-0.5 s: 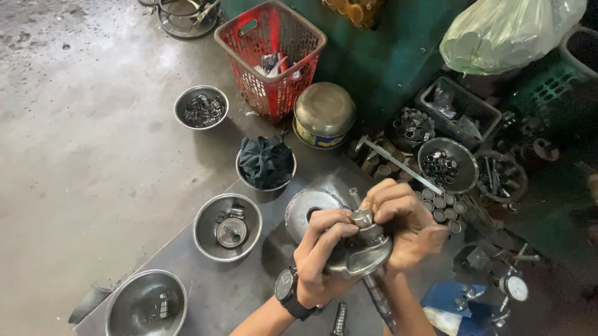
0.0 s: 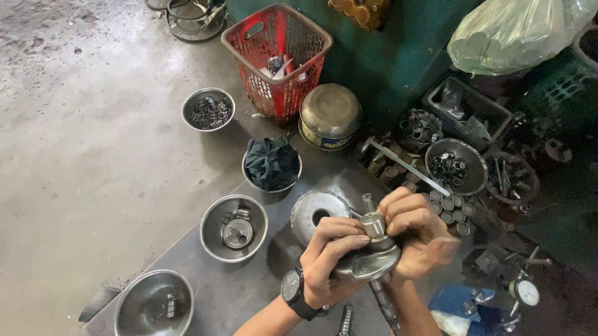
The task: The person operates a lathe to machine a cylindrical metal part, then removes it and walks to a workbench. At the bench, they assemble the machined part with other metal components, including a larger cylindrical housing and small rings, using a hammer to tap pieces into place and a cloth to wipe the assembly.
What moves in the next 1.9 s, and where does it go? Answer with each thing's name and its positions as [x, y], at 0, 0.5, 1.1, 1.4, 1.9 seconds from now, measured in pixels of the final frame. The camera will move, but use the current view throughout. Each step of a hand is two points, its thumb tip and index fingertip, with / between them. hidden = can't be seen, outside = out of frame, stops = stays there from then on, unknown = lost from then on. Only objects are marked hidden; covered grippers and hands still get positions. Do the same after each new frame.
metal crankshaft half with connecting rod: [371, 252] [340, 243] [285, 229] [320, 260] [304, 250]
left hand: [379, 260]/[361, 231] [314, 212]/[347, 222] [248, 215]/[280, 206] [277, 238]/[308, 227] [266, 237]/[286, 218]
right hand: [458, 239]/[393, 229] [371, 209]/[362, 202] [331, 294]/[312, 257] [314, 185]/[306, 142] [280, 186]/[271, 147]

